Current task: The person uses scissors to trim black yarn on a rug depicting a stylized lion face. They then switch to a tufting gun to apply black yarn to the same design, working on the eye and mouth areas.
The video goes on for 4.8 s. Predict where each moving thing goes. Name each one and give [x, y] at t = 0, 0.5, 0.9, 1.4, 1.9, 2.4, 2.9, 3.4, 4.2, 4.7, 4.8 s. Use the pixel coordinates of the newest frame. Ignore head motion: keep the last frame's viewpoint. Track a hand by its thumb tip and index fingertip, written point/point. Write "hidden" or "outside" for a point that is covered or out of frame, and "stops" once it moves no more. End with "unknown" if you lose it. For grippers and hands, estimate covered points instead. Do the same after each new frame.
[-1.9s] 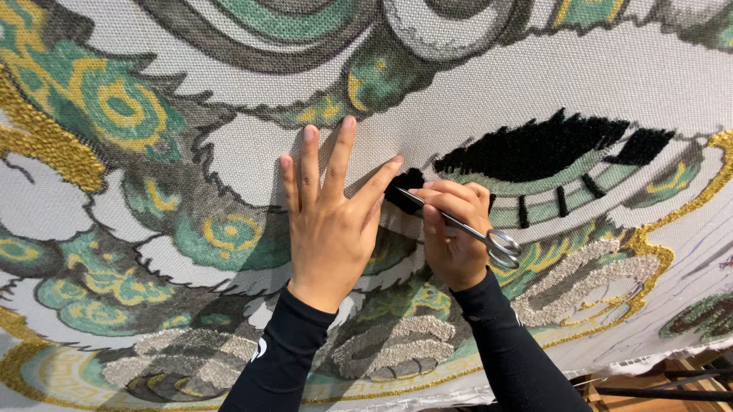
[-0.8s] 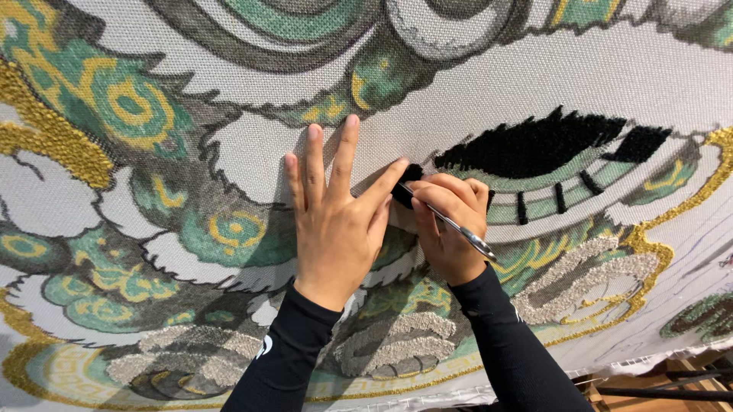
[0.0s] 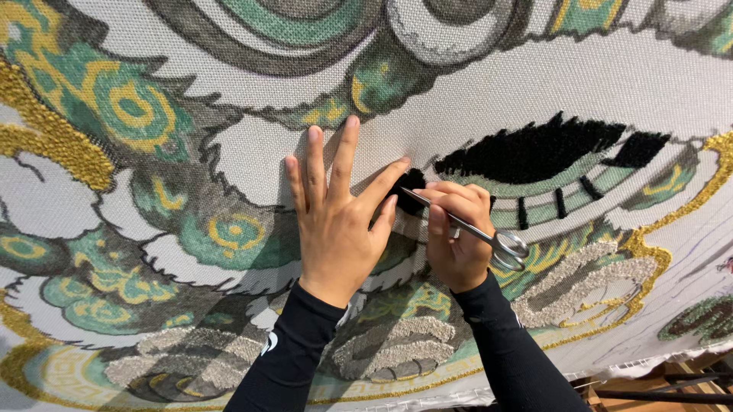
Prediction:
right hand: [433, 204]/[433, 198] [419, 199]/[419, 191] [428, 200]/[425, 195] [441, 208]/[443, 199] [425, 201]/[427, 197] [433, 208]/[438, 206] [430, 204]/[435, 201] [426, 203]/[422, 193] [426, 203]/[427, 197] stops

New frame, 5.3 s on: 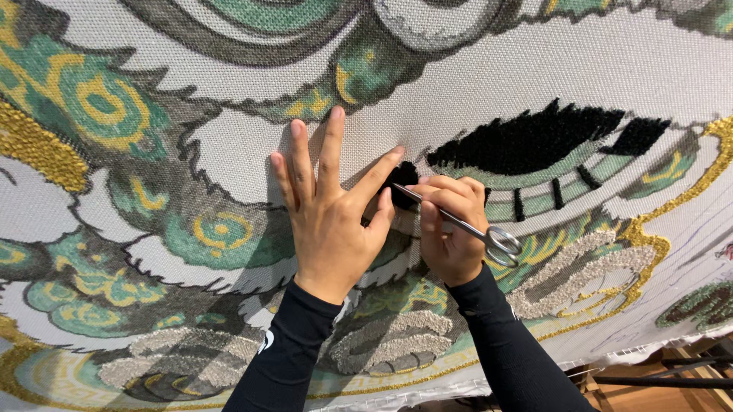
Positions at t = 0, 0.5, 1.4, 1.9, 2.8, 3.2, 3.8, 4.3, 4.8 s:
silver metal scissors: [460, 223] [463, 226] [459, 223] [445, 221] [459, 221] stops
right hand: [424, 200]/[429, 193] [427, 203]/[430, 200] [421, 199]/[425, 196] [407, 196]/[408, 191] [421, 200]/[423, 194] [422, 198]/[427, 196] [424, 197]/[426, 191] [421, 200]/[424, 197] [425, 202]/[430, 194]

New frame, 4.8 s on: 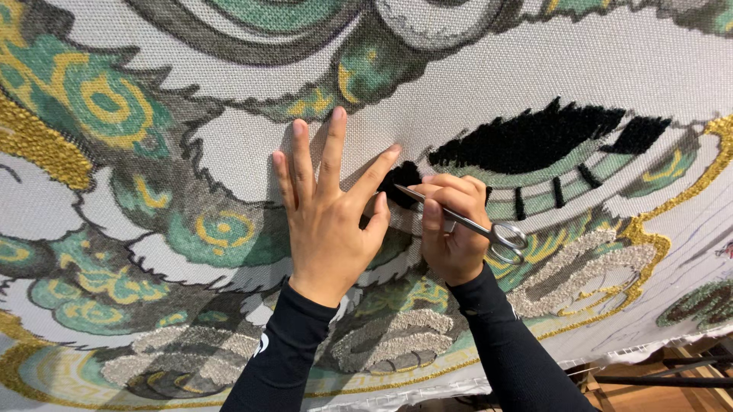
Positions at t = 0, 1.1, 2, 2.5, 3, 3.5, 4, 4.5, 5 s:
silver metal scissors: [463, 220] [459, 223] [451, 220] [448, 226] [445, 225] [449, 222] [444, 222] [454, 222] [442, 224]
right hand: [427, 201]/[431, 192] [425, 198]/[428, 193] [415, 196]/[415, 190] [412, 198]/[414, 195] [409, 197]/[408, 191] [413, 197]/[414, 194] [406, 194]/[406, 189] [418, 198]/[414, 191] [404, 195]/[404, 189]

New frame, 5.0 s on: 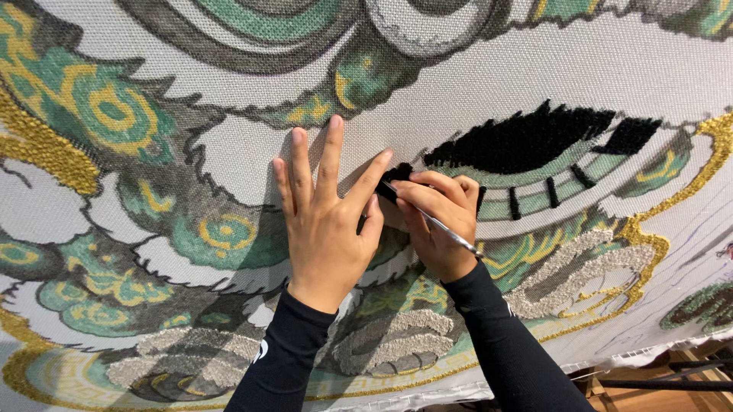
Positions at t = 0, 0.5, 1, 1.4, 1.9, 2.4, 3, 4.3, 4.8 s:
silver metal scissors: [440, 225] [438, 224] [450, 223] [531, 181] [550, 182] [540, 190] [536, 192] [616, 189] outside
left hand: [374, 197]/[390, 155] [372, 199]/[388, 154] [373, 197]/[387, 152] [401, 234]/[394, 179] [412, 246]/[395, 189] [408, 246]/[381, 190] [415, 240]/[392, 185] [520, 281]/[516, 243] [723, 308]/[723, 294]
right hand: [402, 198]/[401, 192] [404, 197]/[404, 195] [417, 202]/[415, 197] [514, 171]/[496, 173] [538, 173]/[516, 178] [527, 180]/[507, 184] [525, 182]/[507, 186] [588, 205]/[571, 214] outside

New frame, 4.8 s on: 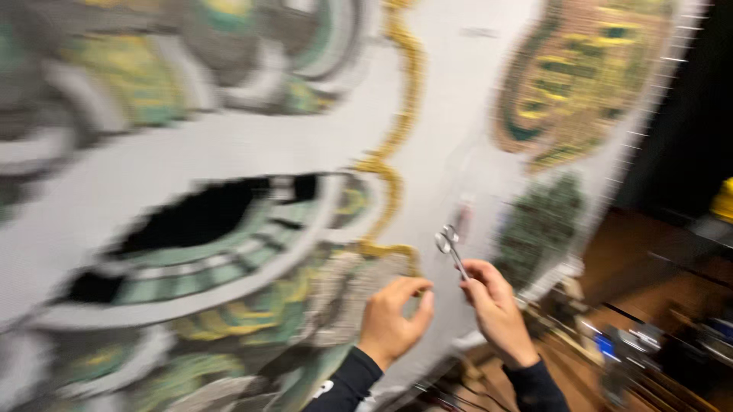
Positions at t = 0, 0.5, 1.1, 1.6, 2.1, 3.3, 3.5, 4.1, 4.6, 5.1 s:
silver metal scissors: [455, 255] [681, 329] outside hidden hidden hidden hidden hidden hidden hidden
tufting gun with blue handle: [628, 353] [628, 353] [628, 353] [628, 353] [628, 353] [628, 353] [628, 353] [633, 338] [630, 334] [629, 340]
left hand: [428, 297]/[428, 286] [576, 303]/[572, 323] [575, 311]/[571, 322] [523, 266]/[523, 265] [367, 265]/[372, 273] [571, 266]/[577, 280] [586, 295]/[593, 310] [556, 310]/[558, 324] [566, 311]/[565, 325] [577, 310]/[575, 324]
right hand: [471, 282]/[461, 270] [677, 360]/[677, 343] outside [658, 275]/[659, 270] [478, 232]/[462, 222] [672, 326]/[665, 325] [646, 354]/[673, 359] [616, 351]/[638, 359] [609, 345]/[634, 359] [610, 353]/[630, 361]

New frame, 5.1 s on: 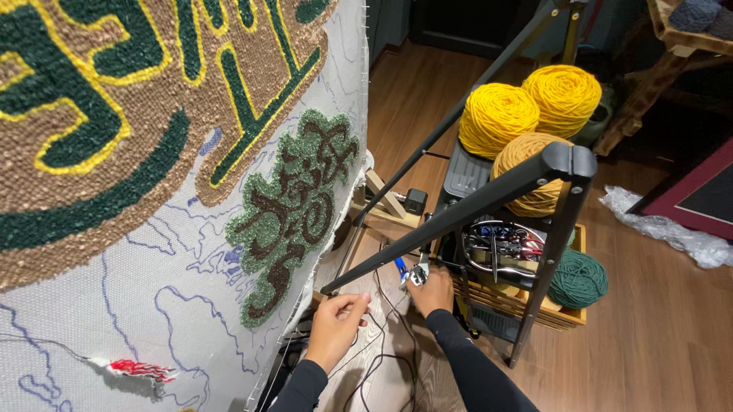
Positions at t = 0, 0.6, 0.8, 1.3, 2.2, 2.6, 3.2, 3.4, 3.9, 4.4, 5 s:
tufting gun with blue handle: [417, 274] [424, 271] [431, 276] [485, 363] [429, 286] [323, 273] outside outside hidden hidden hidden
left hand: [364, 299]/[369, 306] [392, 287]/[388, 292] [401, 294]/[396, 295] [425, 330]/[439, 282] [299, 310]/[289, 301] [174, 362]/[170, 340] outside outside unknown
right hand: [408, 280]/[424, 274] [418, 277]/[434, 267] [426, 286]/[443, 273] [473, 355]/[476, 317] [594, 208]/[522, 211] [422, 251]/[407, 256] [231, 366]/[190, 383] outside outside outside unknown

